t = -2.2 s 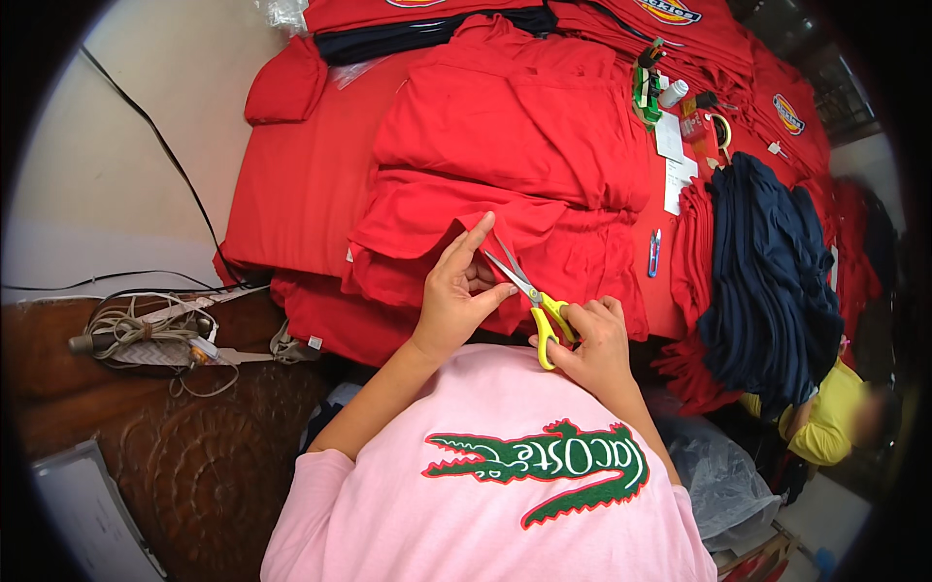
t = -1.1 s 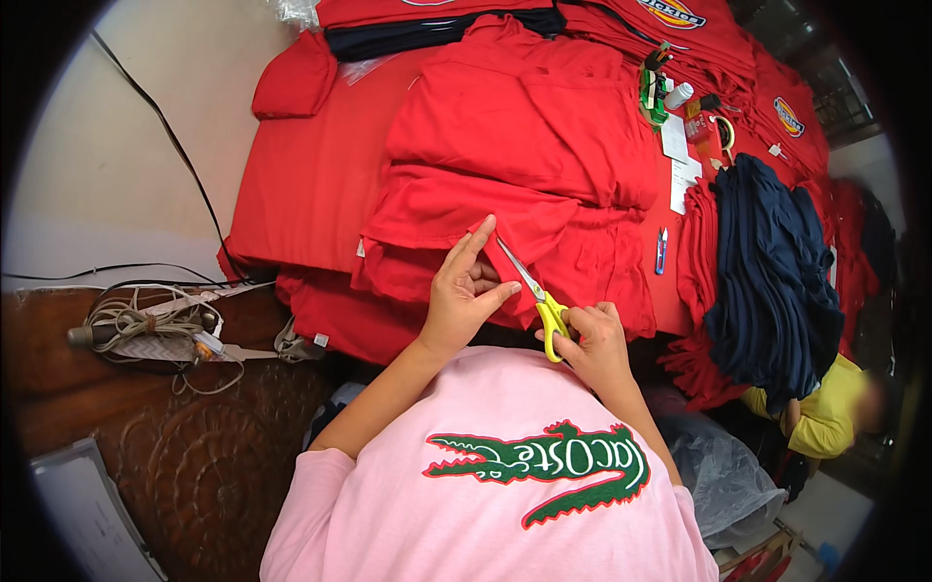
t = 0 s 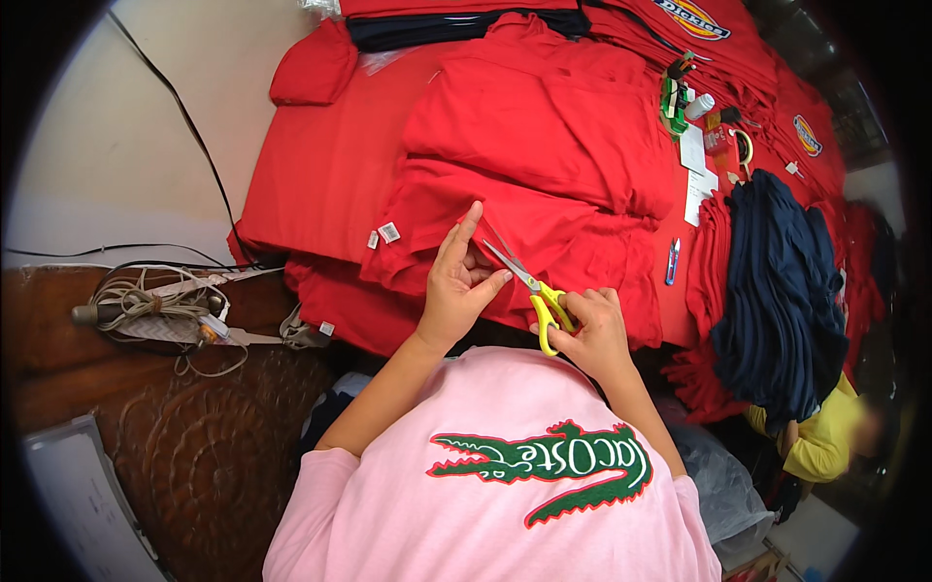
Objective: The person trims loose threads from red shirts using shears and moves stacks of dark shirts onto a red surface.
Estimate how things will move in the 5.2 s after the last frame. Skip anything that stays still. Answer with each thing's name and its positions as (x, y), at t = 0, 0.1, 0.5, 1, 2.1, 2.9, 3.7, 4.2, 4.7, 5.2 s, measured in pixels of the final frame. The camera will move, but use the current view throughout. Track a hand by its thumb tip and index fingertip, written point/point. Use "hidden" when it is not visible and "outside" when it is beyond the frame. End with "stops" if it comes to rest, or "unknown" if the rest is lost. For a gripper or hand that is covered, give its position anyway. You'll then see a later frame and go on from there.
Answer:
yellow-handled scissors: (537, 290) (535, 288) (531, 288) (526, 287) (507, 273) (571, 240) (560, 279) (569, 269) (680, 273) (680, 274)
red shirt: (513, 233) (511, 232) (510, 229) (511, 234) (511, 229) (481, 238) (489, 238) (486, 242) (502, 258) (487, 253)
left hand: (505, 276)/(476, 206) (502, 275)/(472, 206) (485, 262)/(454, 204) (478, 260)/(440, 205) (472, 265)/(436, 203) (334, 257)/(359, 213) (409, 268)/(337, 211) (383, 255)/(343, 212) (345, 264)/(346, 247) (282, 247)/(288, 240)
right hand: (541, 330)/(564, 315) (540, 328)/(563, 312) (538, 326)/(557, 311) (537, 321)/(551, 308) (516, 312)/(540, 296) (538, 293)/(547, 274) (552, 312)/(569, 306) (567, 298)/(585, 300) (671, 292)/(682, 299) (611, 336)/(618, 350)

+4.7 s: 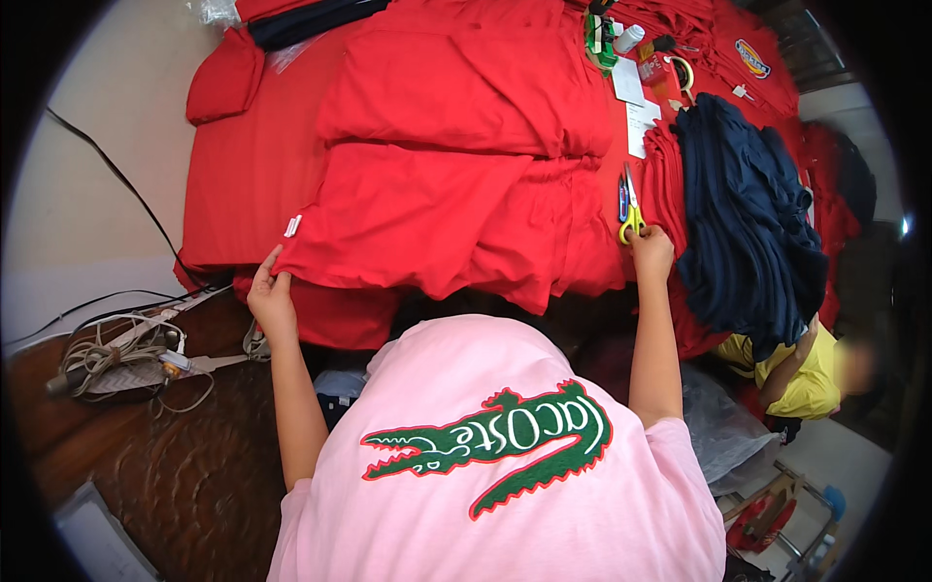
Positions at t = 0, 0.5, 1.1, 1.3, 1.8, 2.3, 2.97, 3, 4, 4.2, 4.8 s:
yellow-handled scissors: (633, 208) (633, 209) (633, 209) (633, 209) (633, 209) (633, 209) (633, 209) (633, 209) (619, 208) (624, 215) (618, 241)
red shirt: (444, 226) (425, 224) (415, 223) (417, 216) (446, 225) (438, 231) (434, 218) (453, 100) (452, 72) stops
red shirt: hidden hidden hidden hidden hidden hidden (505, 218) (505, 218) (482, 216) (461, 213) (494, 216)
left hand: (285, 267)/(283, 250) (222, 265)/(228, 256) (247, 254)/(257, 250) (238, 253)/(247, 248) (263, 281)/(271, 276) (279, 281)/(282, 277) (231, 173)/(244, 167) (227, 128)/(244, 116) (286, 183)/(286, 189) (259, 203)/(250, 201) (428, 283)/(433, 261)
right hand: (628, 229)/(641, 235) (570, 284)/(580, 298) (453, 268)/(467, 248) (442, 247)/(454, 234) (599, 309)/(604, 303) (536, 287)/(553, 293) (619, 191)/(619, 190) (647, 145)/(641, 133) (611, 229)/(622, 227) (615, 240)/(630, 237) (611, 262)/(623, 261)

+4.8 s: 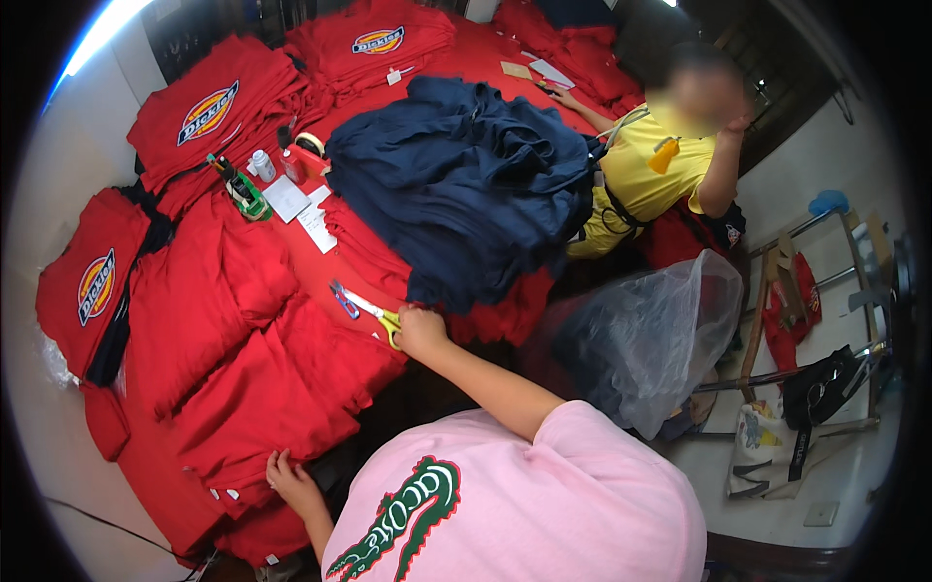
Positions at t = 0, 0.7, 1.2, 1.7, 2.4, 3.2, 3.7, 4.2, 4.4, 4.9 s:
yellow-handled scissors: (383, 316) (377, 310) (346, 332) (343, 404) (335, 387) (314, 362) (390, 322) (281, 388) (263, 444) (263, 439)
red shirt: (277, 400) (263, 408) (269, 413) (253, 417) (249, 422) (247, 419) (262, 407) (206, 455) (209, 438) (212, 428)
left hand: (299, 468)/(286, 453) (244, 457)/(234, 451) (324, 446)/(316, 442) (306, 440)/(271, 425) (258, 455)/(241, 448) (296, 445)/(279, 429) (226, 484)/(213, 482) (211, 494)/(181, 488) (213, 486)/(191, 483) (222, 474)/(192, 475)
right hand: (398, 332)/(407, 320) (386, 339)/(382, 333) (352, 357)/(353, 355) (364, 415)/(356, 402) (349, 415)/(353, 405) (322, 414)/(320, 396) (384, 363)/(389, 351) (296, 410)/(287, 396) (278, 455)/(265, 434) (275, 449)/(262, 431)

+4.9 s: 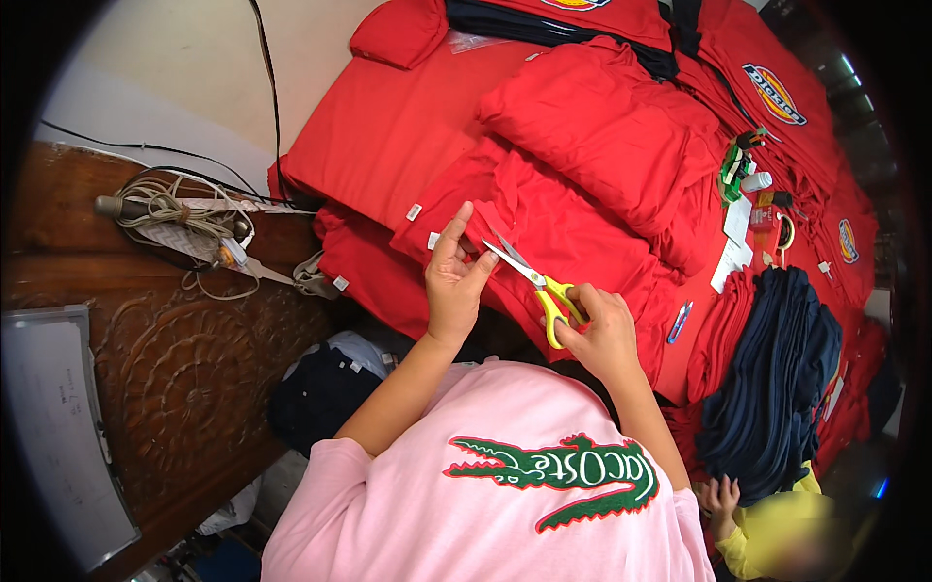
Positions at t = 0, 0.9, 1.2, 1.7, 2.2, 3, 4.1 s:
yellow-handled scissors: (542, 284) (550, 283) (553, 288) (551, 279) (536, 271) (558, 306) (652, 332)
red shirt: (568, 244) (576, 245) (577, 247) (575, 246) (572, 246) (546, 251) (557, 267)
left hand: (496, 255)/(468, 205) (515, 266)/(480, 209) (508, 261)/(475, 208) (518, 272)/(478, 206) (515, 282)/(469, 208) (427, 234)/(423, 238) (474, 272)/(480, 271)
right hand: (557, 321)/(572, 299) (563, 320)/(577, 304) (564, 323)/(578, 311) (563, 316)/(576, 300) (552, 306)/(566, 293) (573, 337)/(592, 315) (623, 341)/(631, 341)

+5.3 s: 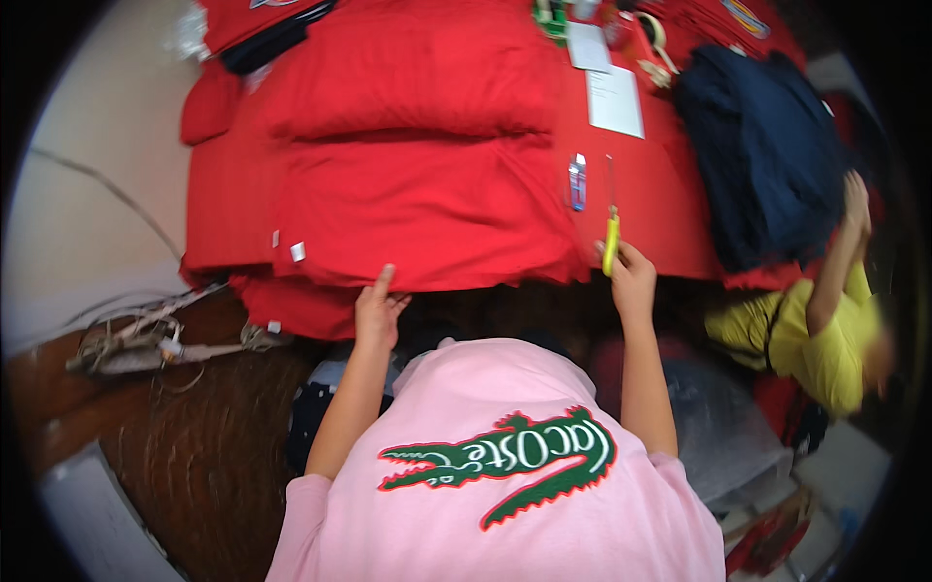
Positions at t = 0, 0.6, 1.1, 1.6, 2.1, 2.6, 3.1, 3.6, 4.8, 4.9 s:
yellow-handled scissors: (613, 223) (577, 232) (469, 231) (377, 235) (380, 238) (392, 237) (528, 156) (578, 249) (718, 58) (707, 67)
red shirt: (437, 215) (431, 208) (436, 196) (434, 188) (436, 190) (436, 192) (423, 209) (430, 214) (417, 68) (418, 73)
left hand: (391, 267)/(390, 270) (352, 269)/(358, 261) (301, 256)/(298, 241) (314, 252)/(303, 232) (306, 248)/(307, 234) (306, 253)/(307, 241) (284, 264)/(286, 260) (289, 274)/(293, 268) (209, 96)/(209, 78) (266, 121)/(263, 101)
right hand: (601, 248)/(603, 246) (583, 261)/(588, 255) (486, 261)/(497, 239) (417, 250)/(412, 229) (417, 255)/(414, 234) (424, 251)/(427, 235) (515, 198)/(522, 202) (571, 280)/(582, 274) (663, 63)/(666, 55) (649, 91)/(655, 86)

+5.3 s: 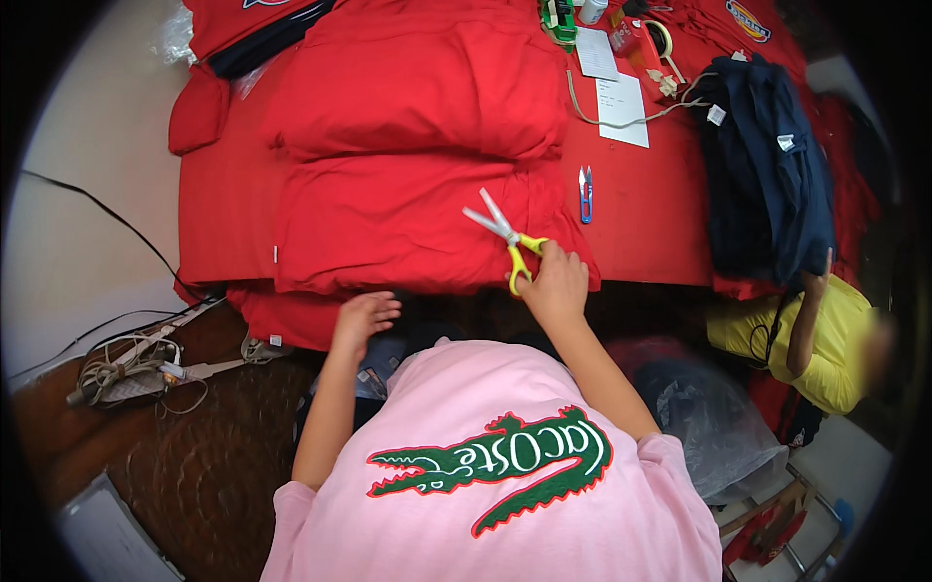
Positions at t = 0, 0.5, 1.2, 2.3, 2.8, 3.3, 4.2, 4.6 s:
yellow-handled scissors: (514, 240) (596, 240) (584, 253) (469, 292) (527, 242) (609, 186) (589, 187) (571, 198)
red shirt: (430, 226) (429, 233) (413, 253) (376, 250) (390, 229) (406, 224) (405, 222) (397, 228)
left hand: (379, 296)/(388, 291) (403, 291)/(401, 299) (391, 316)/(376, 298) (432, 299)/(426, 271) (403, 284)/(408, 268) (327, 268)/(335, 269) (288, 228)/(287, 225) (320, 256)/(321, 244)
right hand: (524, 275)/(544, 254) (577, 270)/(583, 265) (554, 293)/(563, 282) (448, 315)/(462, 254) (517, 262)/(529, 230) (592, 213)/(615, 183) (588, 220)/(608, 210) (453, 240)/(445, 223)

